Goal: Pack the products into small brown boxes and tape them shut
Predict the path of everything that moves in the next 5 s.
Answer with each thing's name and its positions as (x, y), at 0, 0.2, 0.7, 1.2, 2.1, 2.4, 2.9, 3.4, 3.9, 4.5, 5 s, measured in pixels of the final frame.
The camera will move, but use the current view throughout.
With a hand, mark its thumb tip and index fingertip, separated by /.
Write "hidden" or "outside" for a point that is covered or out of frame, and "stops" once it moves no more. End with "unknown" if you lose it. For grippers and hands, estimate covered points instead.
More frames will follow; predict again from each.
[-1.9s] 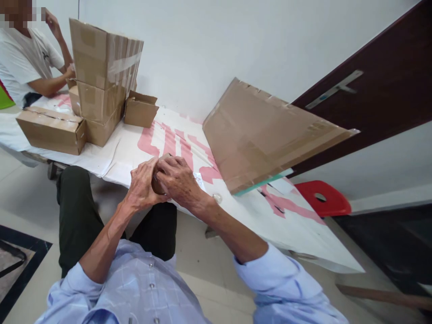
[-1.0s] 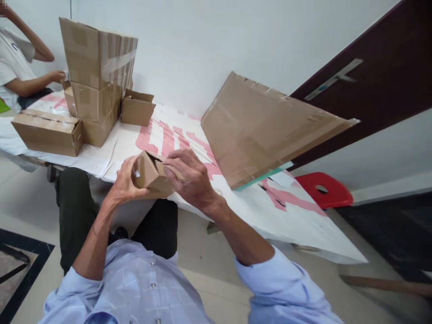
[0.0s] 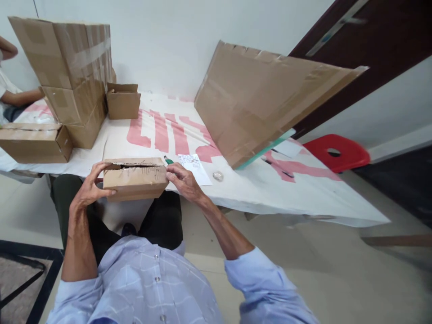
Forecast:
green utility knife: (169, 161) (173, 167) (175, 160) (165, 162) (180, 159) (178, 172) stops
left hand: (117, 192)/(113, 167) (118, 194)/(113, 165) (118, 195)/(113, 166) (118, 195)/(113, 166) (120, 195)/(110, 158) (120, 194)/(110, 157) (120, 193)/(108, 156) (122, 192)/(110, 155) (124, 193)/(113, 157) (114, 190)/(114, 162) (125, 181)/(124, 159)
right hand: (167, 172)/(162, 173) (173, 163)/(172, 164) (178, 165)/(176, 165) (165, 162)/(168, 166) (179, 159)/(181, 161) (177, 153)/(172, 156) (156, 197)/(157, 203) (155, 173)/(159, 160) (163, 160)/(167, 165) (158, 175)/(162, 164) (159, 174)/(160, 163)

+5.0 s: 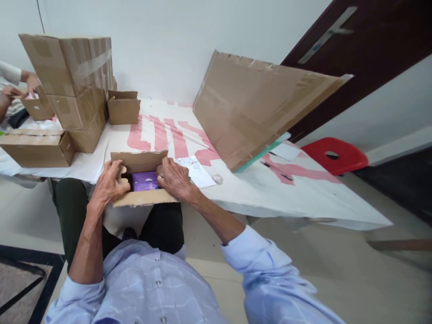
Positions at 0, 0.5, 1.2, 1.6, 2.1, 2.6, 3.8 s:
left hand: (126, 184)/(125, 162) (111, 179)/(107, 160) (118, 184)/(112, 163) (118, 183)/(110, 161) (127, 184)/(110, 158) (122, 179)/(107, 155) (133, 160)/(122, 129)
right hand: (159, 177)/(160, 166) (159, 181)/(162, 167) (173, 160)/(168, 155) (158, 159)/(158, 164) (149, 181)/(146, 177) (144, 174)/(149, 178) (167, 108)/(152, 122)

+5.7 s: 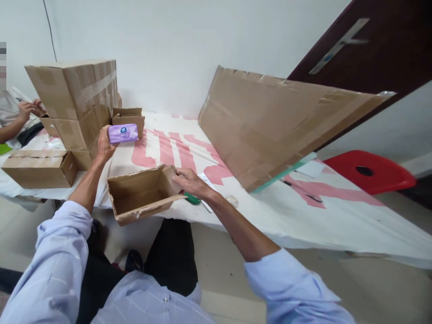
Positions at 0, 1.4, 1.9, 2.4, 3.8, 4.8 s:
small brown cardboard box: (143, 193) (127, 151) (122, 128) (129, 132) stops
small brown cardboard box: (41, 169) (41, 169) (41, 169) (41, 169) (101, 183) (134, 201)
left hand: (121, 147)/(113, 131) (137, 157)/(134, 166) (141, 140)/(137, 143) (146, 161)/(143, 155) (89, 178)/(78, 163) (109, 209)/(100, 200)
right hand: (169, 179)/(169, 181) (160, 196)/(158, 197) (159, 196)/(158, 196) (161, 197)/(158, 198) (160, 199)/(158, 202) (163, 199)/(162, 189)

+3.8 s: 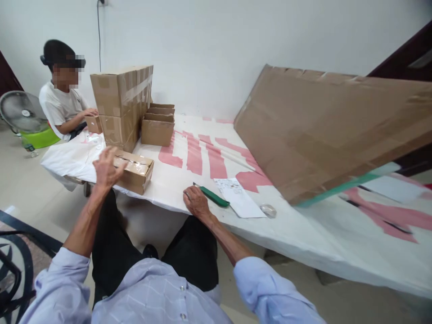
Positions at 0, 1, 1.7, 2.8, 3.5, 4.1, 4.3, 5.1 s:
small brown cardboard box: (131, 171) (160, 190) (163, 192) (167, 196) (167, 197) (170, 209) (170, 208) (173, 199)
green utility knife: (213, 196) (213, 196) (213, 196) (216, 172) (181, 192) (183, 196) (178, 201) (197, 199)
left hand: (124, 162)/(116, 150) (141, 189)/(133, 182) (145, 202)/(145, 184) (148, 201)/(146, 189) (150, 201)/(146, 191) (151, 201)/(149, 187) (152, 200)/(152, 184) (155, 194)/(154, 180)
right hand: (185, 194)/(182, 196) (191, 188)/(190, 181) (197, 191)/(193, 183) (220, 175)/(214, 180) (184, 195)/(177, 191) (185, 200)/(181, 199) (181, 203)/(180, 202) (206, 200)/(206, 203)

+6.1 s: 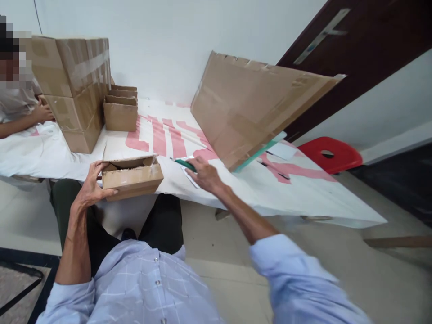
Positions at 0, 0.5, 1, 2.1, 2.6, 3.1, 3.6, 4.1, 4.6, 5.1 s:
small brown cardboard box: (132, 178) (133, 175) (130, 175) (135, 170) (142, 169) (142, 166) (139, 166) stops
green utility knife: (186, 165) hidden hidden (178, 180) stops
strip of clear tape: hidden hidden (146, 169) (156, 172) (169, 172) (181, 178) (153, 161) (155, 164) (159, 163) (154, 160)
left hand: (118, 191)/(110, 165) (119, 191)/(111, 164) (121, 189)/(111, 163) (126, 165)/(120, 165) (129, 165)/(120, 164) (127, 165)/(123, 158) (126, 164)/(125, 163) stops
right hand: (188, 169)/(186, 164) (154, 162)/(156, 164) (152, 161)/(149, 168) (155, 175)/(149, 175) (178, 174)/(170, 176) (184, 172)/(178, 174) (153, 161)/(149, 159) (152, 163)/(150, 165) (157, 159)/(155, 164) (148, 161)/(152, 162)

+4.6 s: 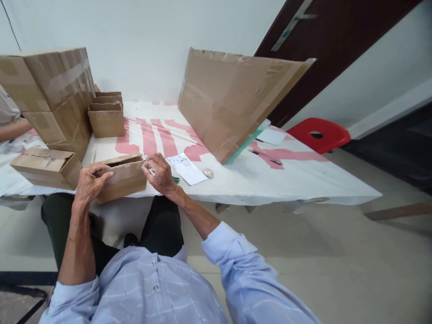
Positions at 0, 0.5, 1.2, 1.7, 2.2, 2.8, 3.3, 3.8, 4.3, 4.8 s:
small brown cardboard box: (120, 178) (120, 179) (119, 181) (123, 181) (115, 190) (115, 193) (116, 193) (99, 195) stops
strip of clear tape: (146, 168) (141, 166) (146, 168) (149, 164) (144, 172) (147, 173) (168, 150) (130, 187) (127, 193) (126, 194)
left hand: (112, 173)/(111, 173) (112, 173)/(111, 171) (111, 175)/(110, 173) (112, 174)/(110, 171) (114, 181)/(115, 178) (116, 182)/(116, 179) (115, 181)/(118, 179) (131, 195)/(127, 181) (122, 194)/(125, 197) (113, 193)/(114, 197)
right hand: (144, 165)/(142, 170) (135, 168)/(139, 168) (142, 167)/(145, 173) (147, 165)/(153, 167) (144, 174)/(146, 180) (147, 174)/(152, 177) (167, 150)/(171, 155) (130, 190)/(136, 193) (130, 197)/(135, 198) (127, 202)/(124, 200)

